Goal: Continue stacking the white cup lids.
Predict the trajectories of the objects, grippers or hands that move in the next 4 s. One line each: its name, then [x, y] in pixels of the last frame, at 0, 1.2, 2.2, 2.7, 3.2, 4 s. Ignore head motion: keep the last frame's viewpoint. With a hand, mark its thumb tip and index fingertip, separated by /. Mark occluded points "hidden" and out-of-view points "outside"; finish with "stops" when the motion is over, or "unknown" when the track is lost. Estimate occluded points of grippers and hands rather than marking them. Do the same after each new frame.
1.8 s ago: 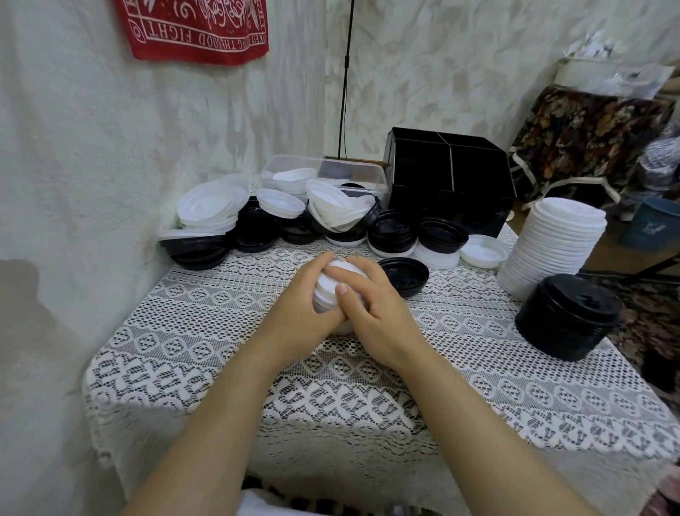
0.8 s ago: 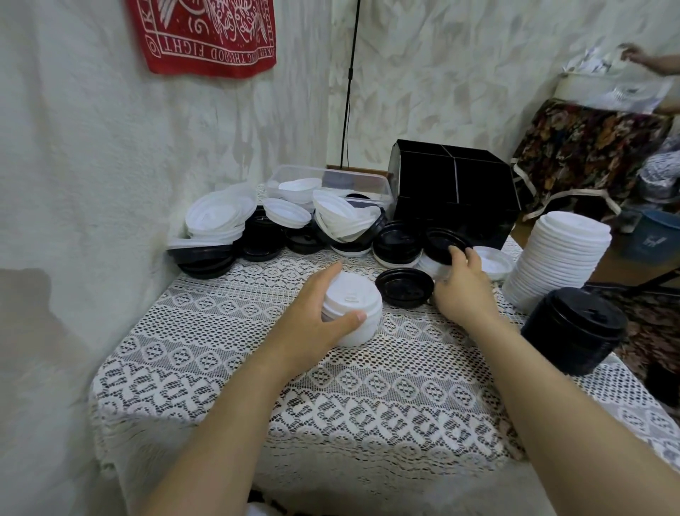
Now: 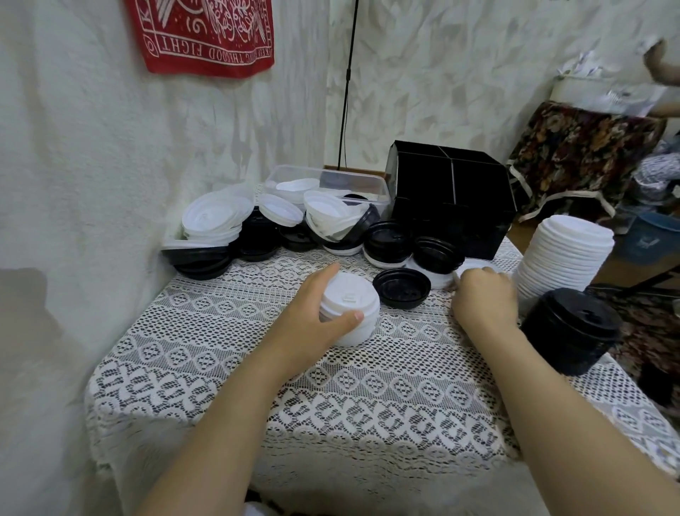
white cup lid: [477, 269] [444, 317] [349, 286] [350, 293] [352, 294] hidden
white cup lid: hidden hidden [455, 323] [455, 323] [441, 324] [356, 279]
left hand: [359, 307]/[340, 259] [357, 308]/[340, 260] [372, 321]/[325, 250] [347, 304]/[334, 259] [344, 307]/[337, 264] [366, 317]/[346, 265]
right hand: [472, 288]/[470, 293] [417, 322]/[466, 282] [353, 318]/[334, 272] [337, 312]/[333, 277] [415, 310]/[428, 263] [351, 303]/[343, 261]

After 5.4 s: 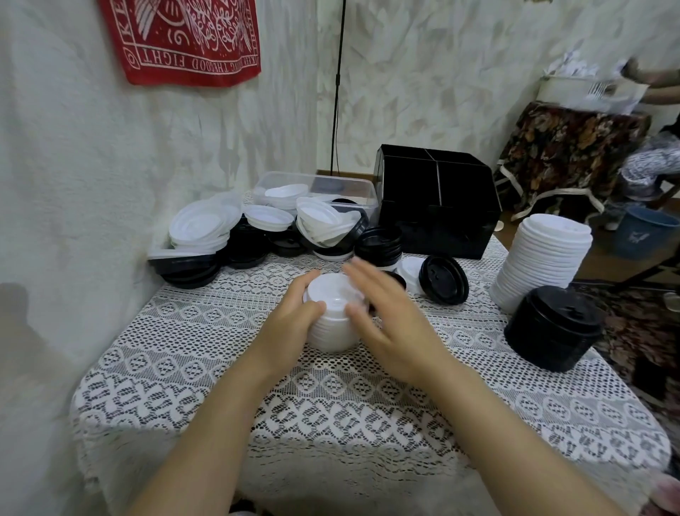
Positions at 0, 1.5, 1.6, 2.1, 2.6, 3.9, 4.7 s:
black cup lid: [394, 281] [394, 281] [394, 281] [394, 281] [394, 281] [444, 265] hidden
white cup lid: [411, 271] [383, 263] [366, 273] [337, 288] stops
left hand: [322, 304]/[329, 268] [332, 308]/[327, 268] [349, 313]/[327, 269] [357, 313]/[328, 268] [336, 299]/[325, 261] [330, 295]/[330, 263] [330, 294]/[330, 261]
right hand: [345, 300]/[343, 261] [370, 284]/[371, 242] [359, 298]/[351, 252] [334, 314]/[314, 275] [327, 305]/[313, 285] [446, 288]/[454, 286] [388, 259]/[390, 246]

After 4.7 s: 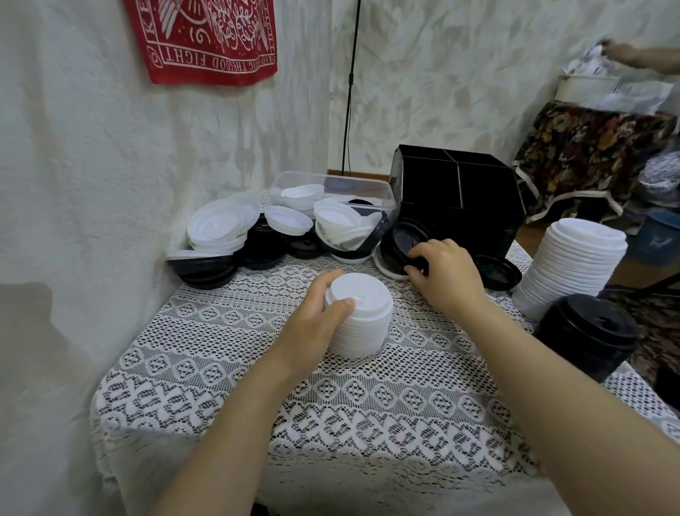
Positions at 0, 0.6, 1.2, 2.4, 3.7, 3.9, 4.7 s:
small stack of black cup lids: [405, 246] [427, 252] [454, 260] stops
white cup lid: [387, 267] [394, 261] [415, 264] [417, 313] [411, 279] [373, 281] [332, 251]
left hand: [353, 299]/[350, 264] [354, 297]/[350, 266] [356, 295]/[348, 265] [353, 296]/[351, 266] [357, 286]/[366, 274] [346, 281]/[358, 286] [312, 272]/[318, 267]
right hand: [408, 263]/[410, 250] [412, 274]/[409, 248] [441, 258]/[428, 256] [406, 339]/[403, 285] [401, 300]/[406, 251] [361, 304]/[361, 252] [409, 324]/[415, 283]

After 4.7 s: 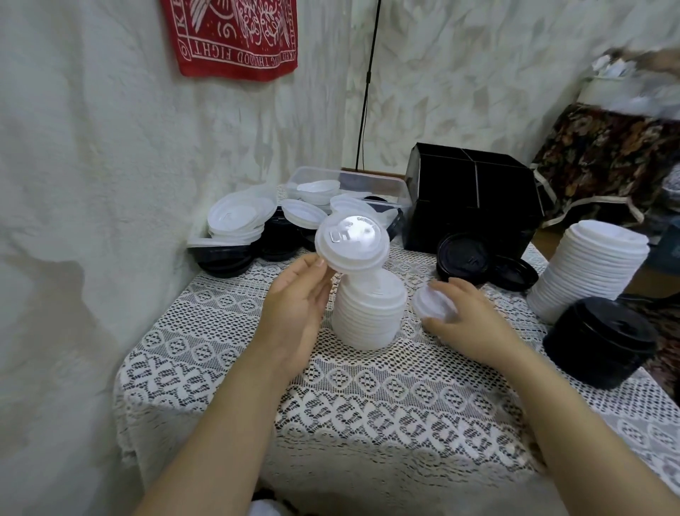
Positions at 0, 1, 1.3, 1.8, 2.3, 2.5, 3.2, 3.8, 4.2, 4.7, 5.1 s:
short stack of white cup lids: [369, 310] [370, 316] [370, 312] [371, 310] [371, 308] [372, 307] [368, 309] [381, 307] [393, 305] [386, 305] [373, 297]
white cup lid: [352, 241] [372, 286] [373, 287] [374, 288] [373, 288] [374, 286] hidden hidden hidden hidden hidden
white cup lid: [435, 303] [418, 305] [418, 305] [418, 305] [439, 304] [445, 296] [372, 277] [385, 289] [397, 292] [387, 293] [374, 280]
left hand: [328, 263]/[335, 259] [388, 318]/[346, 245] [389, 315]/[351, 248] [374, 302]/[362, 257] [373, 304]/[362, 258] [374, 302]/[362, 257] [384, 310]/[343, 244] [382, 286]/[385, 256] [390, 280]/[383, 262] [385, 284]/[385, 270] [380, 282]/[363, 254]
right hand: [421, 320]/[428, 280] [379, 301]/[371, 265] [377, 309]/[363, 274] [374, 315]/[362, 275] [419, 320]/[439, 273] [423, 310]/[445, 266] [361, 304]/[363, 262] [359, 310]/[370, 258] [368, 313]/[377, 259] [358, 328]/[375, 265] [350, 339]/[380, 263]

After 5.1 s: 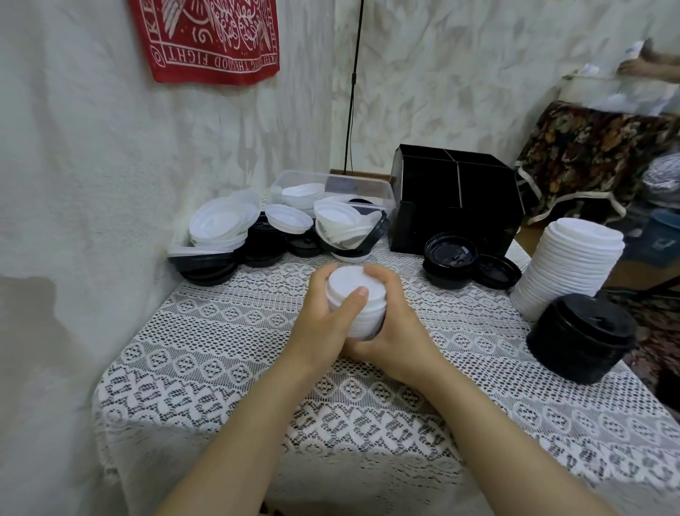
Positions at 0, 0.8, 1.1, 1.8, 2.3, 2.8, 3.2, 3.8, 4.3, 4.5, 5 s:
short stack of white cup lids: [357, 302] [346, 276] stops
white cup lid: [356, 285] [348, 256] [347, 258] [349, 259] hidden hidden hidden hidden hidden hidden hidden
white cup lid: [337, 213] [337, 213] [337, 213] [337, 199] [360, 220] [351, 230] [353, 248] [349, 255] stops
left hand: [362, 286]/[345, 259] [348, 261]/[347, 248] [343, 264]/[345, 251] [343, 268]/[346, 251] [349, 254]/[334, 211] [357, 259]/[339, 212] [359, 270]/[355, 233] [349, 277]/[351, 245] [346, 277]/[344, 242] stops
right hand: [335, 345]/[362, 267] [330, 312]/[353, 243] [367, 245]/[367, 222] [352, 204]/[349, 206] [388, 228]/[374, 224] [378, 237]/[388, 214] [357, 272]/[352, 238] [344, 282]/[342, 251] [377, 237]/[370, 217] [358, 225]/[351, 218] [356, 233]/[356, 231]

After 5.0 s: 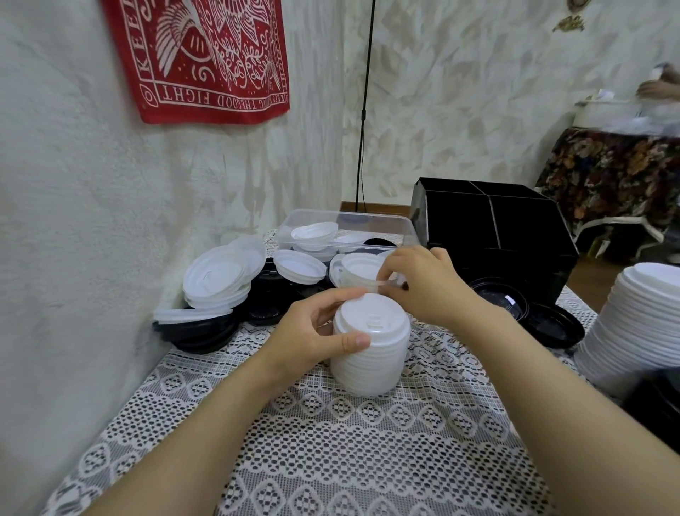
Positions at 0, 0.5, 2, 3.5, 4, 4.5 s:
short stack of white cup lids: [370, 345] [369, 343] [372, 348] [370, 344] [370, 343] [364, 371]
white cup lid: [367, 269] [407, 231] [385, 299] [372, 316] [371, 316] hidden
white cup lid: hidden [368, 280] hidden [365, 276] [419, 254] [388, 337]
left hand: [369, 346]/[365, 297] [358, 304]/[342, 251] [390, 364]/[358, 274] [374, 345]/[365, 294] [372, 332]/[363, 287] [366, 317]/[372, 292]
right hand: [377, 281]/[377, 279] [408, 272]/[410, 261] [385, 338]/[376, 285] [379, 282]/[374, 290] [448, 238]/[431, 234] [379, 282]/[366, 278]

